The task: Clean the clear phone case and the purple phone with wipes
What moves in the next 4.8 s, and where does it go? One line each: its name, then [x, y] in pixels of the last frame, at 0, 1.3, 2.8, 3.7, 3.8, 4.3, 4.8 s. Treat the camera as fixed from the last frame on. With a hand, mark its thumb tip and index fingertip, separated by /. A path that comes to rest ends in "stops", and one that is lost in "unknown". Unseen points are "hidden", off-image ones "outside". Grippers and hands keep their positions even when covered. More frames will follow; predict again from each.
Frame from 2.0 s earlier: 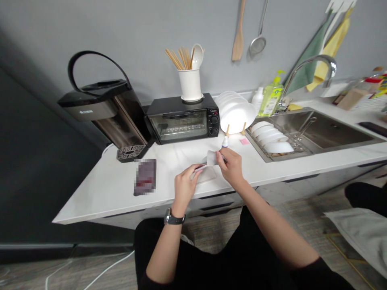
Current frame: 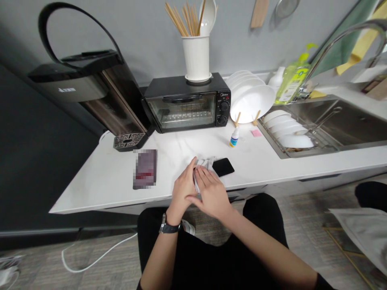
purple phone with black screen: [217, 169] [209, 172] [236, 164] [223, 168] stops
white wipe: [204, 168] [218, 162] [214, 164] [209, 170] stops
left hand: [198, 180]/[195, 158] [207, 181]/[198, 158] [210, 181]/[201, 160] [204, 180]/[203, 160] [203, 180]/[203, 160] [205, 182]/[203, 161] [206, 182]/[203, 162]
right hand: [191, 194]/[198, 169] [207, 181]/[211, 163] [219, 177]/[214, 164] [211, 185]/[205, 173] [210, 187]/[202, 175] stops

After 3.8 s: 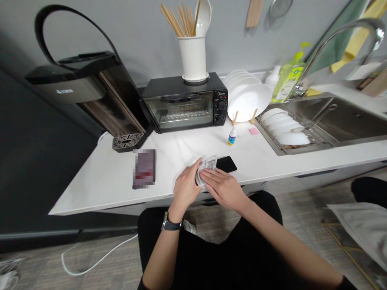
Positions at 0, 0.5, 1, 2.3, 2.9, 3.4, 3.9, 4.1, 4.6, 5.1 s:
purple phone with black screen: [221, 166] [222, 165] [222, 165] [207, 172] [209, 171] stops
white wipe: [206, 168] [207, 168] [208, 168] [211, 167] [212, 167] [221, 166] [231, 160] [232, 158] [231, 156] [227, 156]
left hand: [202, 178]/[201, 159] [204, 180]/[201, 159] [204, 180]/[202, 160] [205, 176]/[208, 167] [204, 176]/[207, 172] [204, 174]/[203, 177] stops
right hand: [208, 184]/[201, 174] [208, 183]/[201, 172] [208, 184]/[199, 173] [216, 169]/[214, 169] [217, 170]/[217, 168] [216, 169]/[226, 166] [223, 167]/[230, 164] [224, 162]/[228, 163] [223, 158]/[226, 160] [220, 162]/[225, 160]

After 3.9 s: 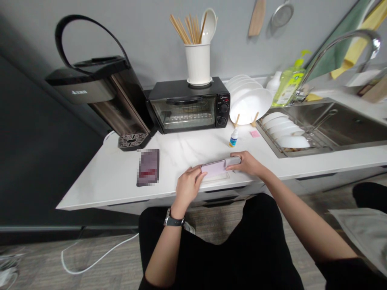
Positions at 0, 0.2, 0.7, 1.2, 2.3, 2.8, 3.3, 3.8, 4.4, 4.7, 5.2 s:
right hand: [225, 167]/[231, 165] [226, 162]/[229, 163] [224, 159]/[228, 161] [221, 162]/[227, 161] [232, 162]/[225, 153] [226, 162]/[230, 163] [228, 160]/[228, 161] [228, 160]/[229, 161] [233, 162]/[225, 155] [228, 160]/[230, 162] [226, 159]/[231, 162]

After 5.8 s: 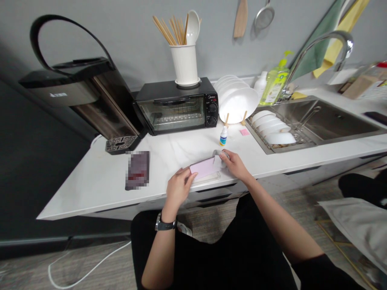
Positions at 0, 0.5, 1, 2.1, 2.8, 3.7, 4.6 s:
purple phone with black screen: [204, 168] [203, 168] [204, 167] [203, 165] [205, 164] [205, 164] [189, 170]
clear phone case: [206, 177] [206, 177] [206, 177] [206, 177] [183, 158] [183, 156] [179, 151]
white wipe: [220, 155] [219, 156] [217, 156] [211, 164] [214, 164] [210, 162] [202, 169]
left hand: [195, 173]/[194, 179] [195, 173]/[193, 178] [194, 173]/[193, 178] [194, 171]/[195, 169] [184, 166]/[176, 153] [184, 167]/[181, 155] [181, 170]/[179, 161]
right hand: [219, 155]/[223, 161] [217, 156]/[221, 160] [218, 155]/[223, 161] [210, 166]/[208, 164] [221, 168]/[211, 165] [218, 166]/[207, 162] [214, 174]/[202, 173]

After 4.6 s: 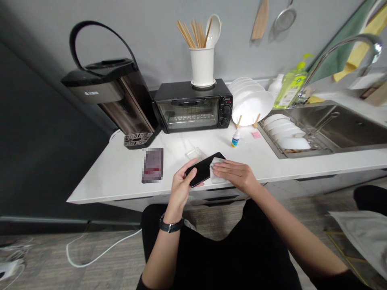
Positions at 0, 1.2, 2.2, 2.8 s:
white wipe: [216, 168] [214, 181] [209, 150] [210, 150]
left hand: [196, 168]/[193, 159] [206, 180]/[194, 166] [209, 179]/[203, 162] [205, 179]/[207, 165]
right hand: [227, 174]/[216, 172] [223, 185]/[210, 178] [212, 151]/[201, 148] [213, 150]/[203, 148]

